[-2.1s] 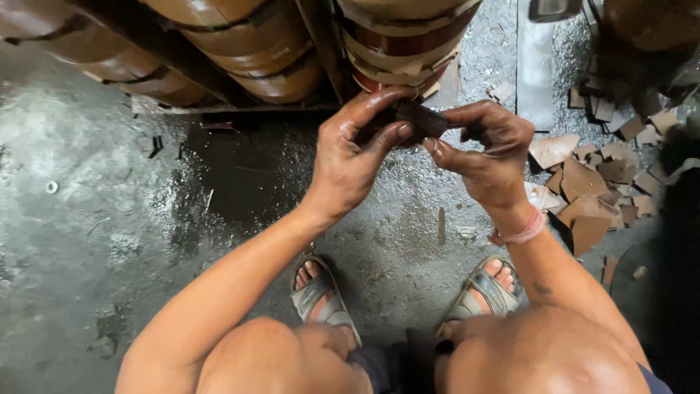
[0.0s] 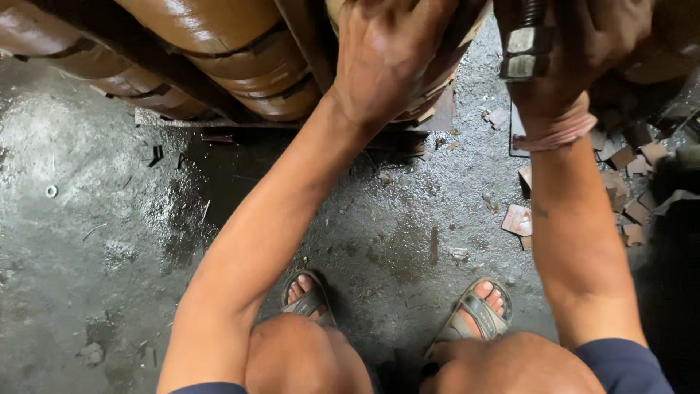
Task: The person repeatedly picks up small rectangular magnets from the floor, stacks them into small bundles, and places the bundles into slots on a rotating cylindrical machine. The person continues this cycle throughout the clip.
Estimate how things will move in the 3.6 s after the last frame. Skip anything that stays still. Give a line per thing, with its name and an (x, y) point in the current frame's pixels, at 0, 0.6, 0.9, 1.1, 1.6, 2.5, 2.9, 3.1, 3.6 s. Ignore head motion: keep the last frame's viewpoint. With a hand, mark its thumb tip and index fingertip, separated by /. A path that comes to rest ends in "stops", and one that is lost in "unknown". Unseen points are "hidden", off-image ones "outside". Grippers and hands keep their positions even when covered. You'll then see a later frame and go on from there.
left hand: (461, 9)/outside (475, 10)/outside (484, 5)/outside (478, 5)/outside (452, 44)/outside outside (472, 7)/outside (475, 4)/outside (410, 41)/outside
right hand: (522, 12)/outside outside outside outside (531, 6)/outside outside (527, 6)/outside outside (490, 25)/outside

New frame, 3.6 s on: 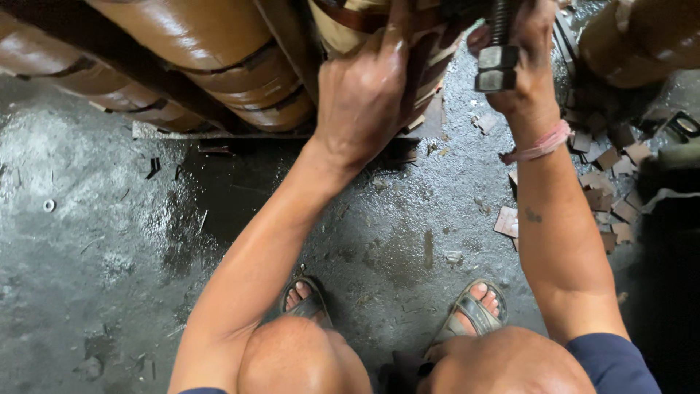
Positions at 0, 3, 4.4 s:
left hand: (395, 55)/outside (416, 233)/(415, 227) (403, 212)/(400, 215)

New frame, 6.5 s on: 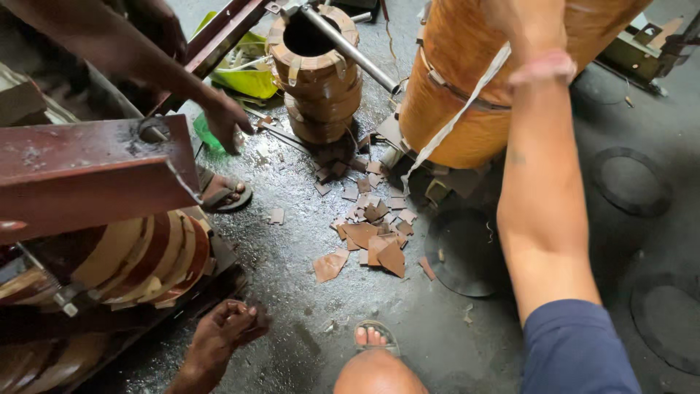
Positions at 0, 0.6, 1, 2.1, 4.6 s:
small stack of dark brown rectangular pieces: (258, 318) (264, 319) (279, 323) (289, 323) (287, 338)
left hand: (251, 310)/(246, 314) (256, 312)/(251, 319) (269, 323)/(265, 320) (276, 324)/(272, 318) (285, 340)/(288, 325)

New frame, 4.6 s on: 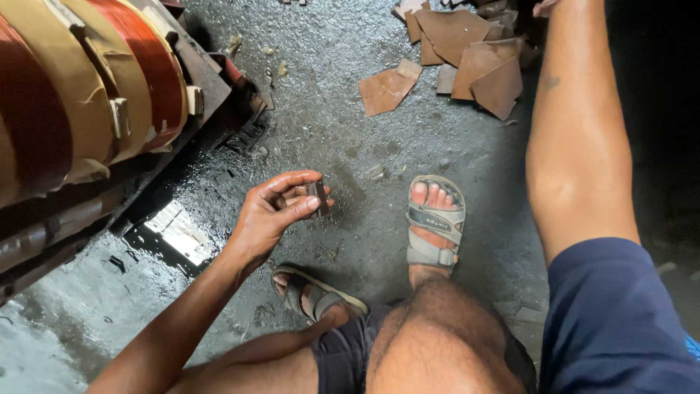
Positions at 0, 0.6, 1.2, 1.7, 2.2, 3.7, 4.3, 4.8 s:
small stack of dark brown rectangular pieces: (318, 197) (317, 199) (298, 168) (305, 192) (311, 199) (329, 200) (322, 205) (308, 203)
left hand: (314, 202)/(319, 177) (315, 205)/(320, 178) (285, 170)/(291, 143) (301, 199)/(288, 153) (306, 212)/(287, 157) (314, 216)/(309, 169) (321, 219)/(313, 170) (310, 215)/(311, 166)

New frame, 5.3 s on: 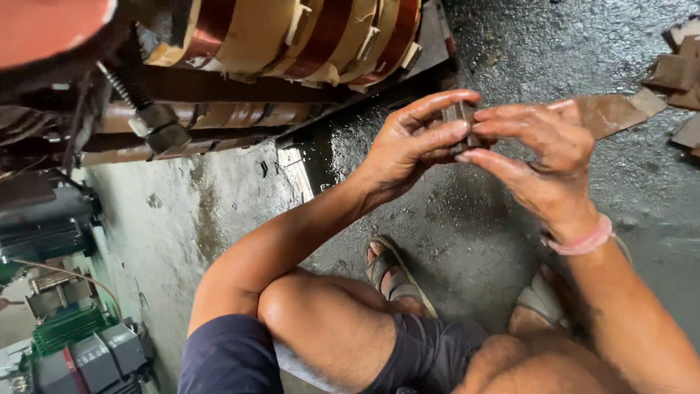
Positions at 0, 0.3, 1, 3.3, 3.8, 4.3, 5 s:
small stack of dark brown rectangular pieces: (462, 125) (433, 105) (409, 89) hidden hidden hidden hidden
left hand: (458, 129)/(472, 97) (427, 105)/(438, 79) (406, 97)/(405, 68) (407, 133)/(424, 106) (409, 148)/(426, 126) (305, 90)/(297, 81) (325, 76)/(309, 44)
right hand: (465, 157)/(483, 134) (436, 138)/(455, 115) (418, 116)/(436, 88) unknown

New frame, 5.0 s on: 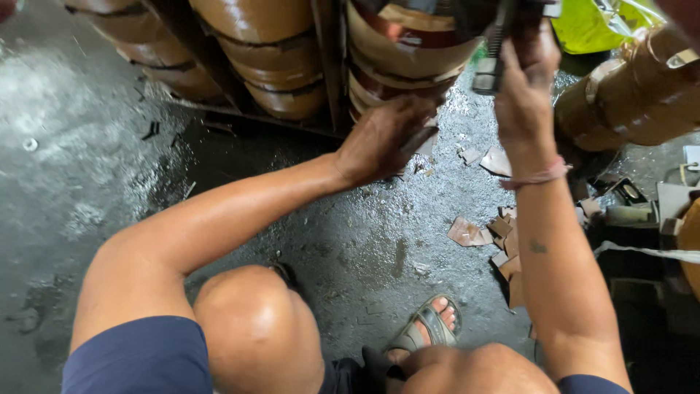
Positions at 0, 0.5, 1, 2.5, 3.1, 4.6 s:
small stack of dark brown rectangular pieces: hidden hidden (429, 123) hidden hidden (453, 122)
left hand: (432, 130)/(438, 107) (409, 130)/(413, 110) (414, 130)/(426, 116) (460, 37)/(447, 31) (466, 42)/(456, 22) (443, 144)/(435, 108)
right hand: (506, 43)/(513, 16) (539, 55)/(556, 21) (434, 134)/(439, 109) (504, 42)/(528, 30) (508, 33)/(548, 10) (430, 145)/(453, 103)

